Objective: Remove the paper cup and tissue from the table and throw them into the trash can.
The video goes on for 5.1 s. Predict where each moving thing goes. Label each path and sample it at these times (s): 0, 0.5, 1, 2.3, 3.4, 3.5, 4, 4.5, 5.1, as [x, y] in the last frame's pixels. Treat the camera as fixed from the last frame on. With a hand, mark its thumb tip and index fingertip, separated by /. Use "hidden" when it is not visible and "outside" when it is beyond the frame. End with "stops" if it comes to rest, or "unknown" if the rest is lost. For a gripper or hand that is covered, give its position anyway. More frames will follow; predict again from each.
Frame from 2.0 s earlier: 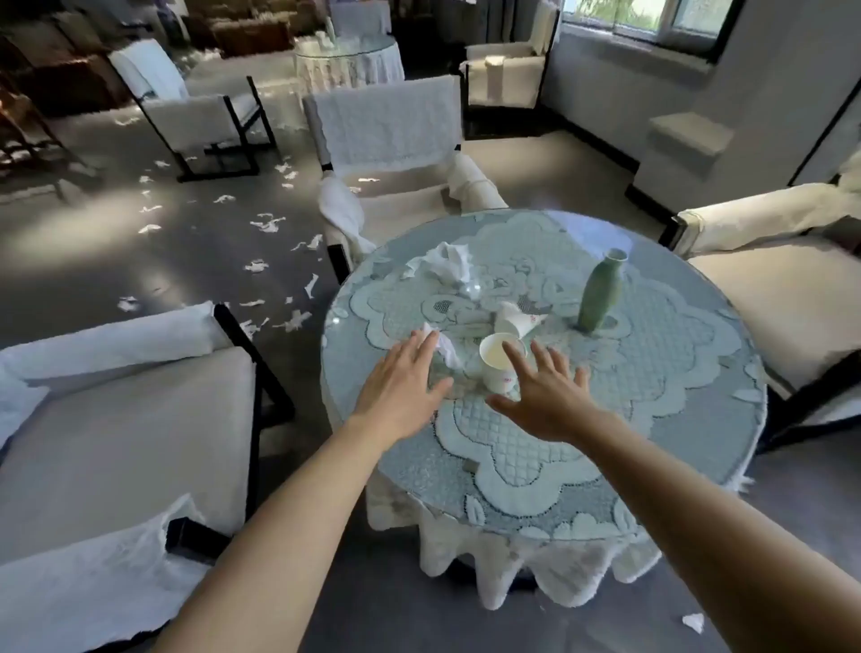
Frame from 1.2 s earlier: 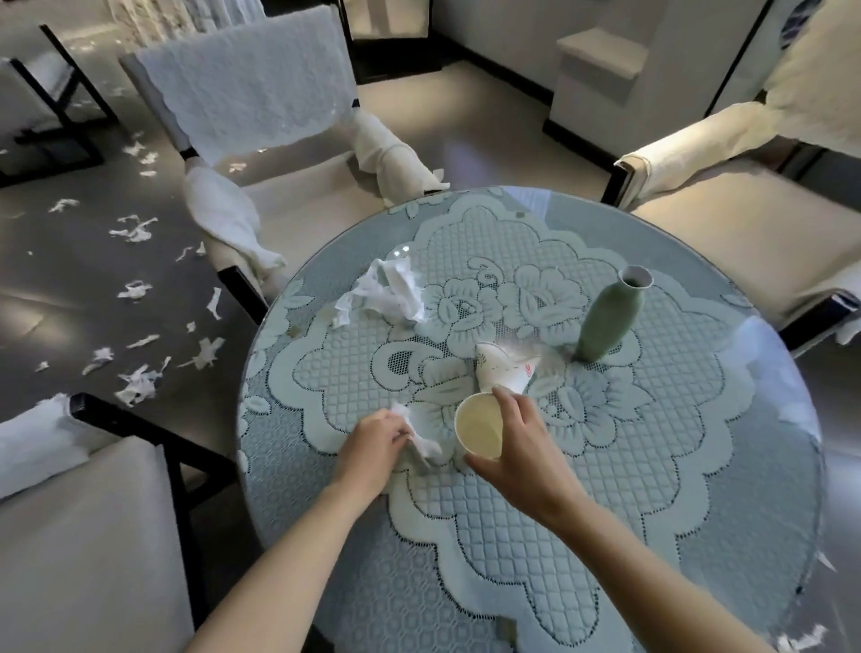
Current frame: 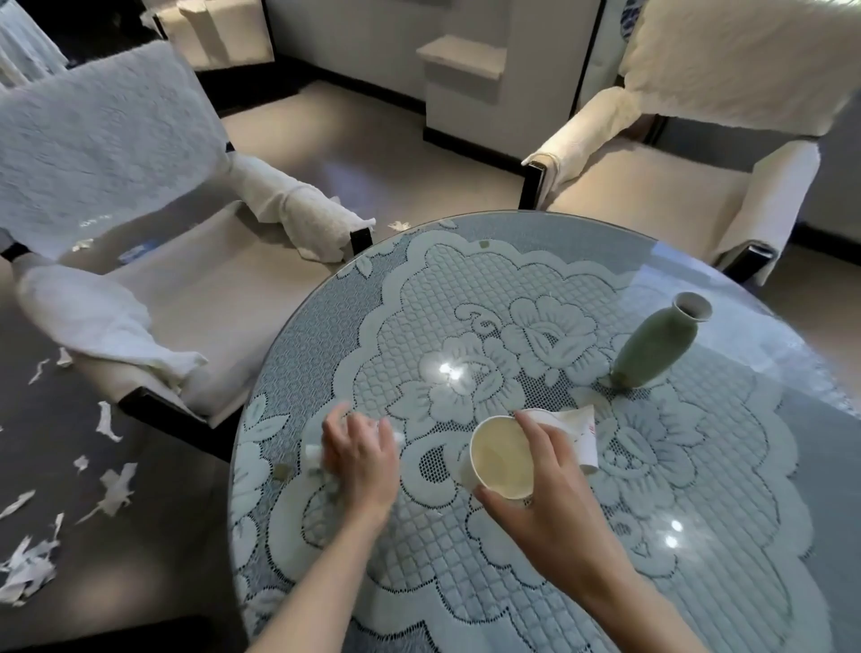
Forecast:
white paper cup: [499, 458] [598, 486] [675, 474] outside outside outside outside outside outside
crushed paper cup: [569, 436] [569, 436] [552, 436] outside outside outside outside outside outside
left hand: [381, 418]/[375, 433] [553, 392]/[492, 382] [595, 472]/[517, 390] outside outside outside outside outside outside
right hand: [472, 483]/[516, 398] [571, 510]/[619, 419] [645, 503]/[683, 414] outside outside outside outside outside outside

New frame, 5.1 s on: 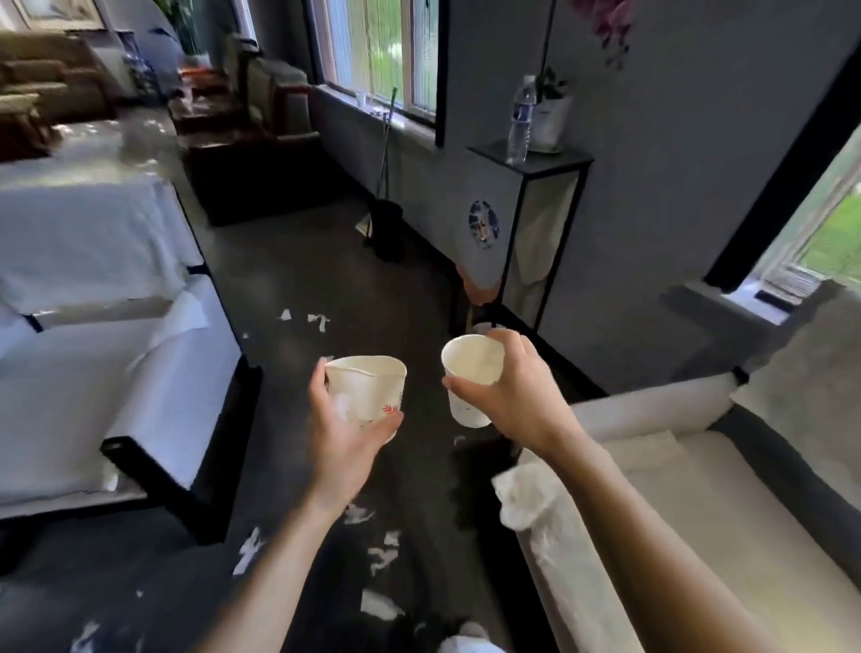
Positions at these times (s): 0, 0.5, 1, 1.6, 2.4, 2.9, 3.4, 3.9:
white paper cup: [472, 377] [401, 166] [379, 117] [386, 138] [387, 194] hidden hidden hidden
crushed paper cup: [367, 390] [358, 173] [348, 127] [368, 143] [384, 195] hidden hidden hidden
left hand: [398, 413]/[326, 355] [374, 181]/[334, 161] [359, 133]/[334, 120] [374, 146]/[361, 140] [380, 195]/[384, 194] [409, 125]/[424, 118] [333, 81]/[335, 44] [315, 147]/[307, 105]
right hand: [442, 375]/[484, 324] [388, 164]/[409, 150] [370, 117]/[385, 109] [379, 138]/[393, 139] [385, 192]/[397, 198] [410, 123]/[424, 125] [300, 76]/[290, 49] [240, 122]/[188, 90]

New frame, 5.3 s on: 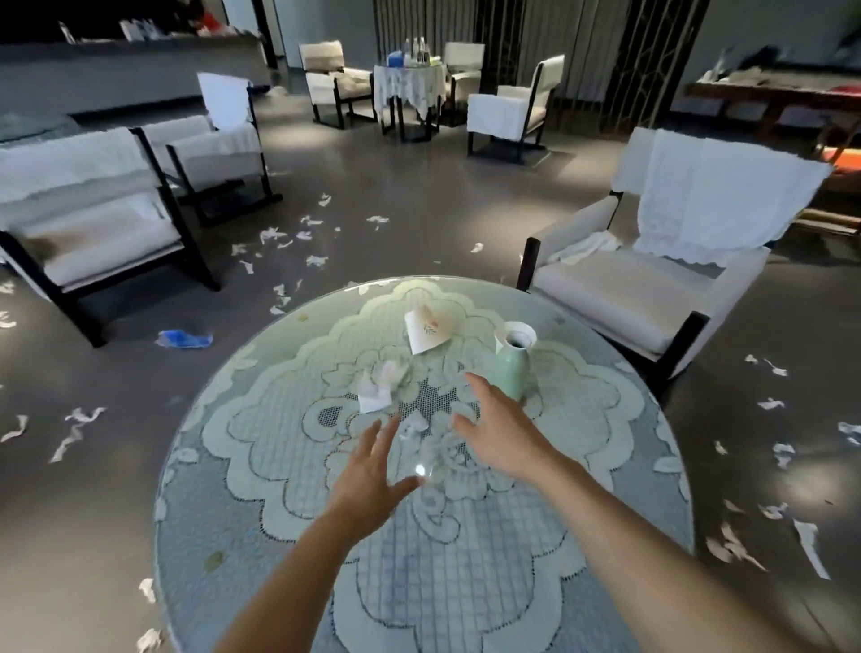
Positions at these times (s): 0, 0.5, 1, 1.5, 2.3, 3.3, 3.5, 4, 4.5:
paper cup with flower print: [425, 330] [425, 330] [425, 330] [426, 331] [390, 295] hidden hidden hidden hidden
white paper cup: [511, 337] [511, 337] [511, 337] [523, 334] [444, 265] hidden hidden hidden hidden
left hand: [424, 472]/[393, 405] [402, 400]/[385, 416] [399, 358]/[404, 337] [437, 318]/[406, 321] [401, 280]/[380, 275] unknown
right hand: [449, 407]/[464, 364] [432, 377]/[440, 361] [433, 310]/[450, 297] [478, 323]/[523, 309] [430, 272]/[472, 248] unknown

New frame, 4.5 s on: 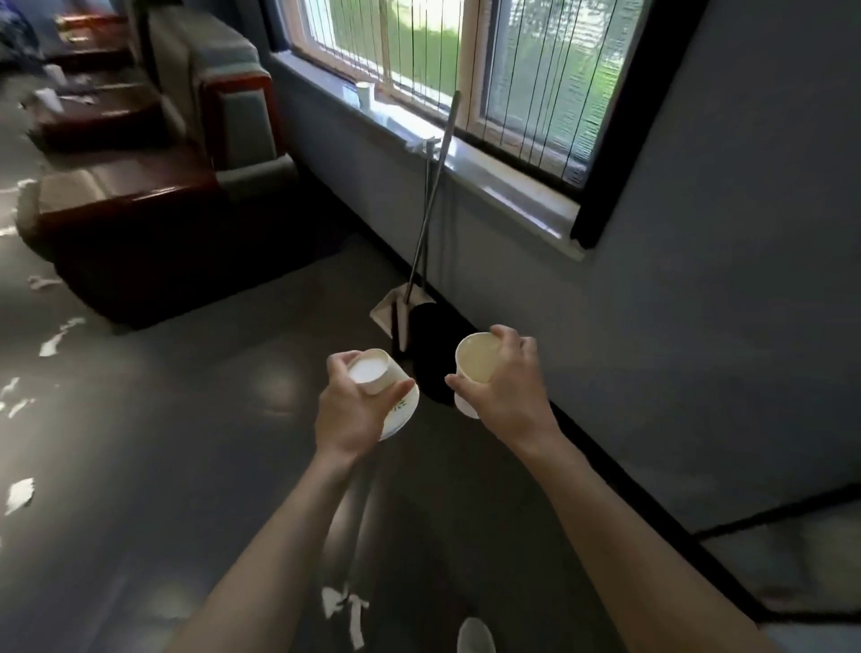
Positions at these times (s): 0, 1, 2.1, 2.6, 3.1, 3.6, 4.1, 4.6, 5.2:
paper cup with flower print: [383, 390] [443, 323] hidden hidden hidden hidden hidden hidden hidden
white paper cup: [478, 369] [466, 310] hidden hidden hidden hidden hidden hidden hidden
white printed paper cup: [50, 100] [50, 100] [50, 100] [50, 100] [50, 100] [50, 100] [50, 100] [50, 100] [66, 92]
left hand: [412, 377]/[362, 355] [434, 300]/[430, 309] [95, 52]/[49, 27] outside outside outside outside outside [73, 104]/[81, 96]
right hand: [445, 374]/[490, 322] [452, 305]/[475, 297] [117, 34]/[121, 9] outside outside outside outside outside/[21, 58] [67, 92]/[81, 87]

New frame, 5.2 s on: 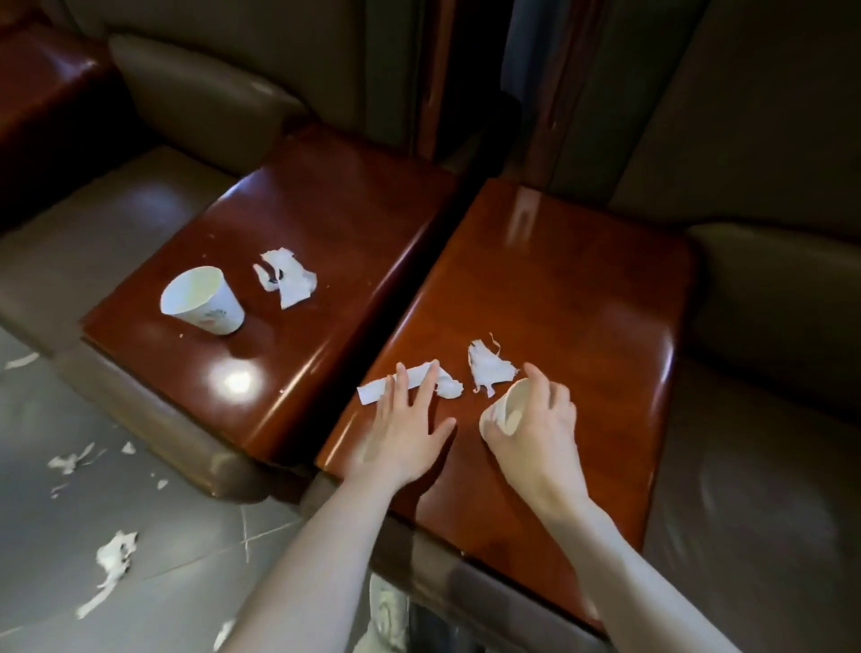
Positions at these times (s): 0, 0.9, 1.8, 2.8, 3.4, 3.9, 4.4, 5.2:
white printed paper cup: [504, 412] [553, 335] [340, 280] [306, 266] [806, 428] hidden hidden hidden
dented printed paper cup: [203, 300] [203, 300] [203, 300] [254, 280] [713, 365] hidden hidden hidden
left hand: [451, 411]/[431, 357] [488, 366]/[503, 338] [282, 278]/[291, 274] [271, 292]/[238, 245] [737, 427]/[731, 288] unknown
right hand: [491, 406]/[529, 353] [537, 330]/[584, 283] [327, 280]/[353, 230] [292, 268]/[321, 211] [772, 414]/outside unknown

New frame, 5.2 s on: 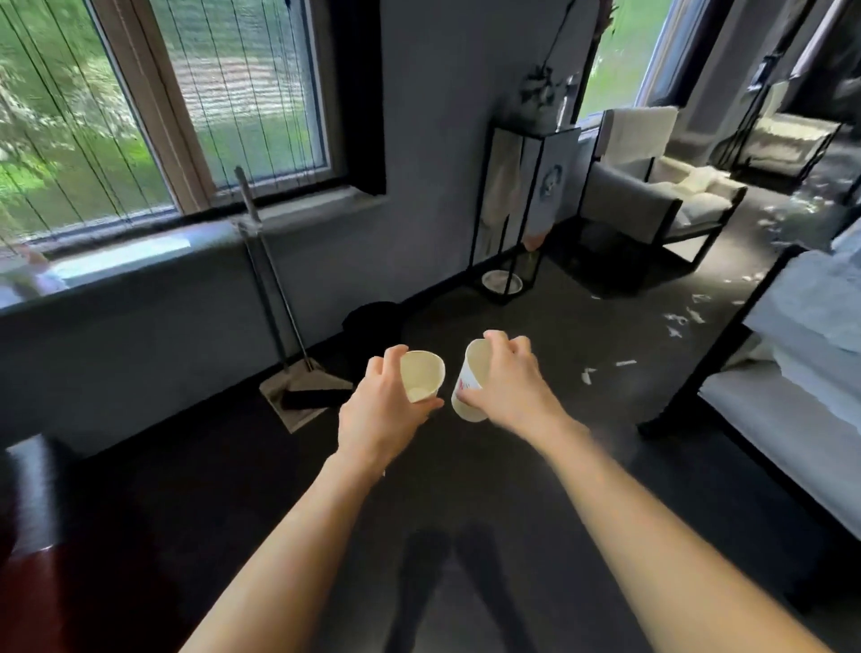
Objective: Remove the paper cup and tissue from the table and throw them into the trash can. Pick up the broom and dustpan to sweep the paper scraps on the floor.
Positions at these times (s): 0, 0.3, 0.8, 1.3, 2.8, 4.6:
white printed paper cup: [472, 380] [420, 273] [389, 227] [384, 290] hidden hidden
dented printed paper cup: [420, 376] [381, 271] [362, 237] [368, 303] hidden hidden
long-handled broom: [282, 296] [282, 296] [282, 296] [282, 296] [282, 296] [402, 387]
beige long-handled dustpan: [304, 393] [304, 393] [304, 393] [304, 393] [270, 319] [339, 380]
left hand: [441, 396]/[403, 345] [393, 277]/[367, 252] [372, 236]/[352, 226] [376, 297]/[359, 294] [258, 230]/[256, 223] [317, 279]/[312, 289]
right hand: [456, 385]/[484, 334] [410, 273]/[427, 248] [383, 225]/[395, 215] [380, 288]/[388, 286] [240, 179]/[253, 173] [347, 286]/[346, 289]

